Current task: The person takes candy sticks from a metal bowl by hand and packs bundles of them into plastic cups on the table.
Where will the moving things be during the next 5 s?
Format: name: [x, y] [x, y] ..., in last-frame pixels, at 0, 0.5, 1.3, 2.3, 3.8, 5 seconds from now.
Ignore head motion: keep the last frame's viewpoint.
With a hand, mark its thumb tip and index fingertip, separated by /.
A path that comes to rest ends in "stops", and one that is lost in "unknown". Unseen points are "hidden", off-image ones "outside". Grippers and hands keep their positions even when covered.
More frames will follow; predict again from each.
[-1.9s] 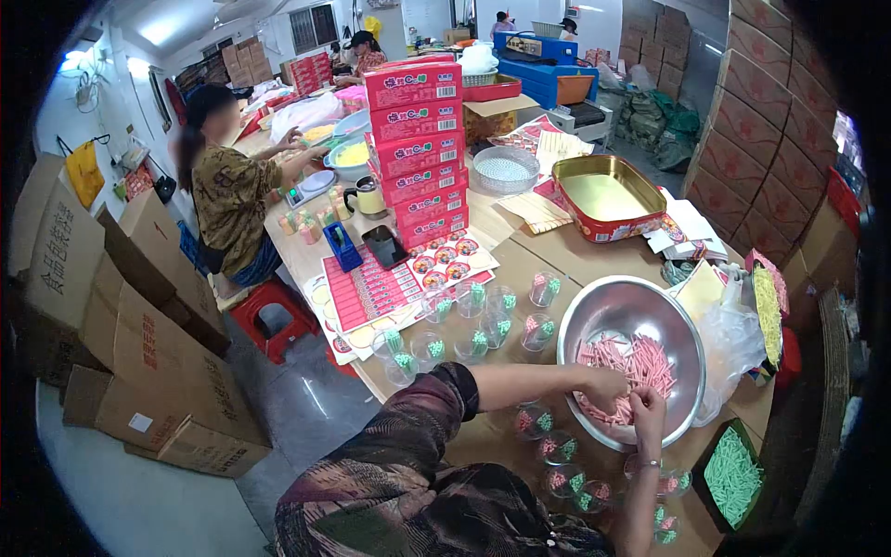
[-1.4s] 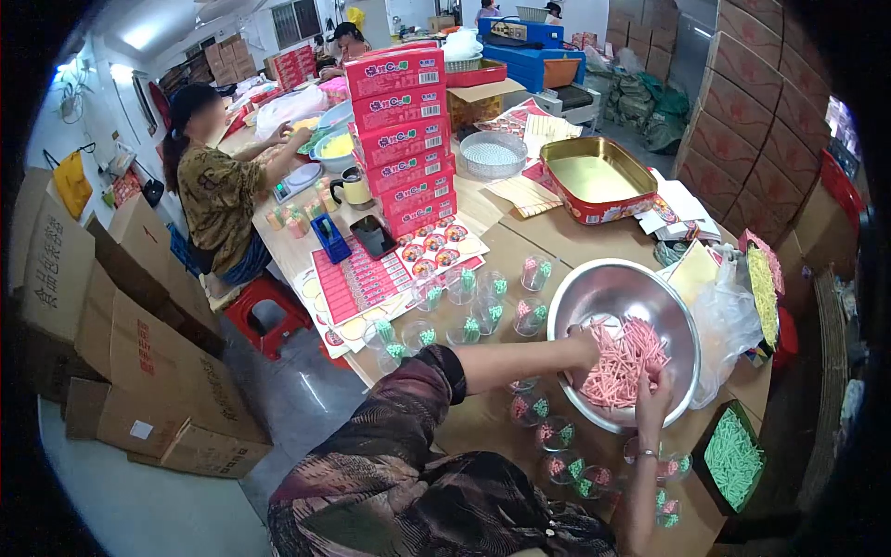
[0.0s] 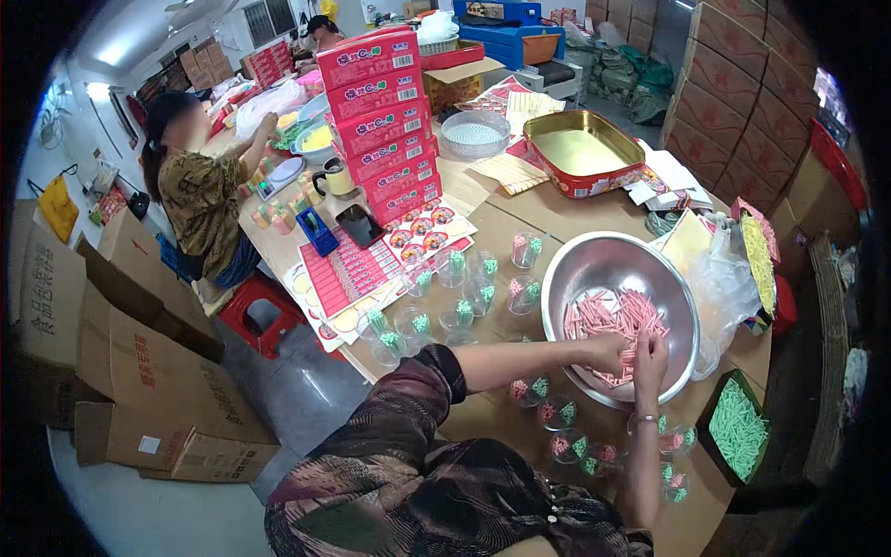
clear plastic cup with candy sticks: [414, 324] [414, 324] [414, 324] [414, 324] [414, 324] [430, 343]
bundle of pink candy sticks: [633, 351] [629, 335] [639, 343] [671, 340] hidden hidden
left hand: [612, 369]/[614, 369] [626, 365]/[639, 345] [630, 360]/[641, 299] [627, 303]/[625, 304] [468, 271]/[467, 269] [475, 362]/[458, 328]
right hand: [644, 337]/[641, 341] [630, 337]/[628, 332] [647, 333]/[641, 349] [665, 325]/[656, 331] [500, 414]/[512, 415] [464, 425]/[474, 426]

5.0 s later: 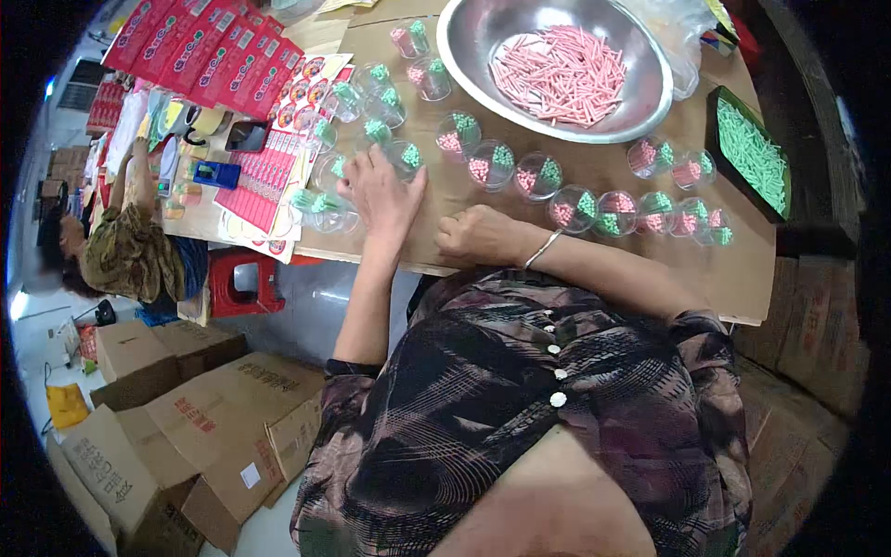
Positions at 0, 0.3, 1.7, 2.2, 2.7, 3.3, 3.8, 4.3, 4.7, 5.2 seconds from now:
clear plastic cup with candy sticks: [365, 184] [446, 210] [553, 163] [541, 162] [530, 161] [507, 232] stops
bundle of pink candy sticks: hidden [509, 204] [566, 154] [536, 161] [509, 169] [494, 228] stops
bundle of pink candy sticks: hidden hidden hidden hidden hidden hidden hidden [576, 98] [587, 68] [563, 56]
left hand: [417, 171]/[376, 149] [460, 217]/[417, 191] [577, 197]/[565, 136] [579, 162]/[568, 113] [564, 195]/[535, 122] [507, 143]/[517, 104] [565, 100]/[613, 58] [562, 103]/[569, 93] [576, 95]/[579, 92] [586, 96]/[556, 18]
right hand: [446, 245]/[457, 240] [483, 201]/[500, 204] [558, 139]/[577, 147] [531, 152]/[548, 140] [619, 125]/[613, 107] [642, 116]/[640, 115] [678, 139]/[675, 139] [655, 126]/[653, 126] [614, 71]/[610, 67] [565, 50]/[566, 68]

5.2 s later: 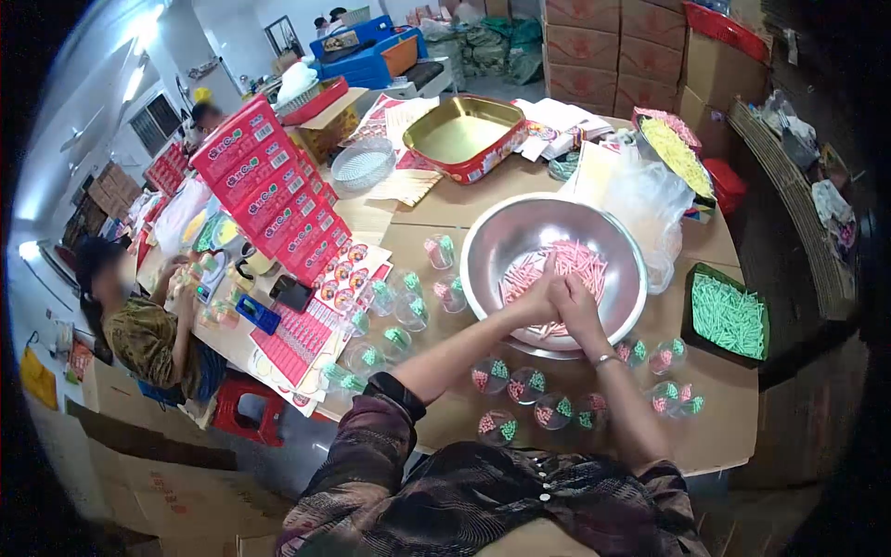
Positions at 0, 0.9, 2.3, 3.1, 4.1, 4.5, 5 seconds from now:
clear plastic cup with candy sticks: [394, 344] [394, 344] [403, 375] [510, 416] [510, 426] [505, 411] [490, 401]
bundle of pink candy sticks: [554, 283] [565, 281] [495, 462] [508, 390] [523, 401] [499, 397] [479, 392]
left hand: [570, 314]/[552, 246] [553, 273]/[555, 273] [421, 387]/[379, 371] [517, 435]/[513, 382] [500, 455]/[517, 404] [506, 439]/[516, 386] [503, 421]/[493, 372]
right hand: [554, 281]/[556, 293] [564, 275]/[562, 282] [474, 477]/[495, 475] [482, 377]/[504, 377] [498, 399]/[518, 393] [508, 398]/[505, 382] [558, 333]/[567, 329]

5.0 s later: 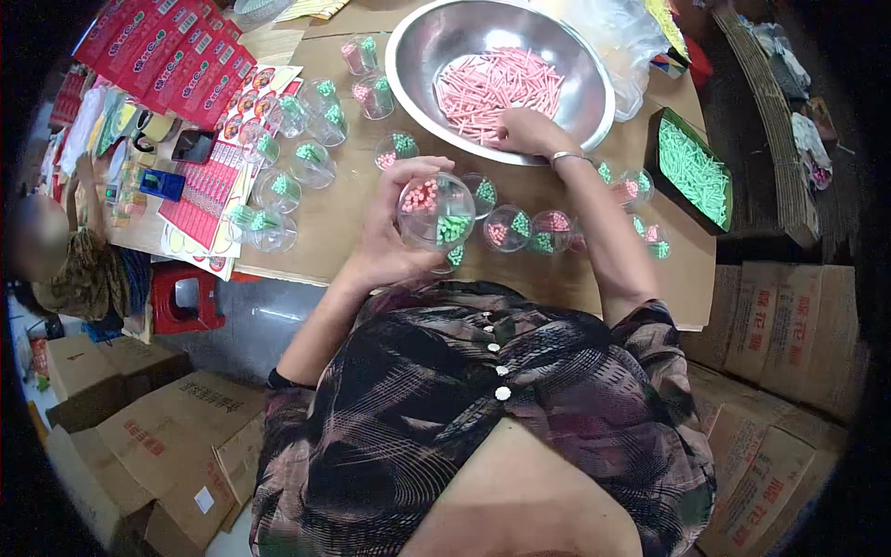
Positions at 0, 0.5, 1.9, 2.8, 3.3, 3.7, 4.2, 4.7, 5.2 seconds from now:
clear plastic cup with candy sticks: [436, 210] [449, 174] [436, 169] [380, 221] stops
bundle of pink candy sticks: [420, 196] [431, 159] [424, 154] [370, 211] [370, 211] [370, 211] hidden hidden hidden
bundle of pink candy sticks: hidden hidden hidden hidden [491, 122] [532, 100] [522, 92] [518, 84] [518, 81]
left hand: [453, 240]/[438, 170] [471, 203]/[444, 136] [476, 191]/[438, 130] [461, 137]/[465, 81] [480, 123]/[473, 115] [516, 119]/[520, 121] [521, 117]/[535, 71] [528, 123]/[518, 59] [521, 118]/[513, 54]
right hand: [508, 142]/[518, 139] [497, 120]/[497, 113] [425, 196]/[420, 131] [569, 130]/[569, 117] [552, 127]/[551, 116] [548, 92]/[542, 89] [526, 80]/[523, 83] [528, 85]/[522, 96] [513, 88]/[508, 98]

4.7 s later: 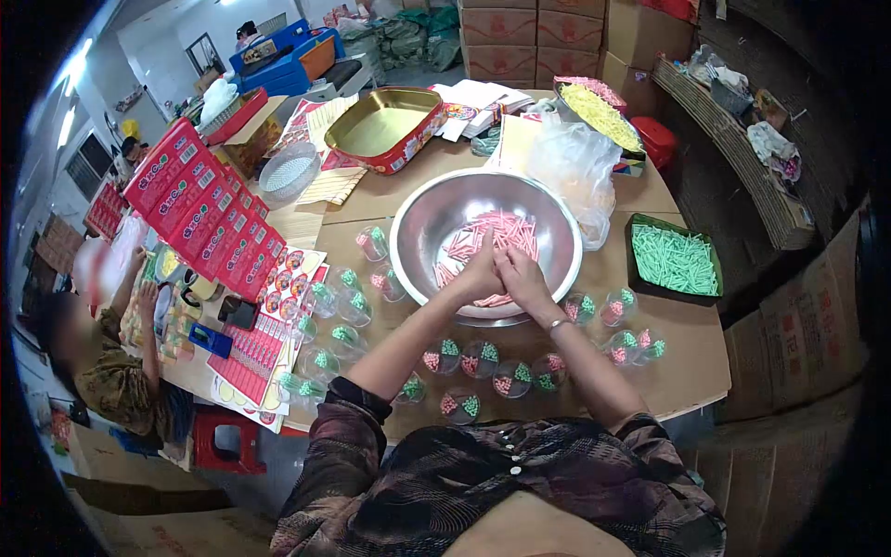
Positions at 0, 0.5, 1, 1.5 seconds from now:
left hand: [513, 284]/[494, 229] [503, 284]/[488, 228] [492, 239]/[500, 247] [480, 242]/[496, 256]

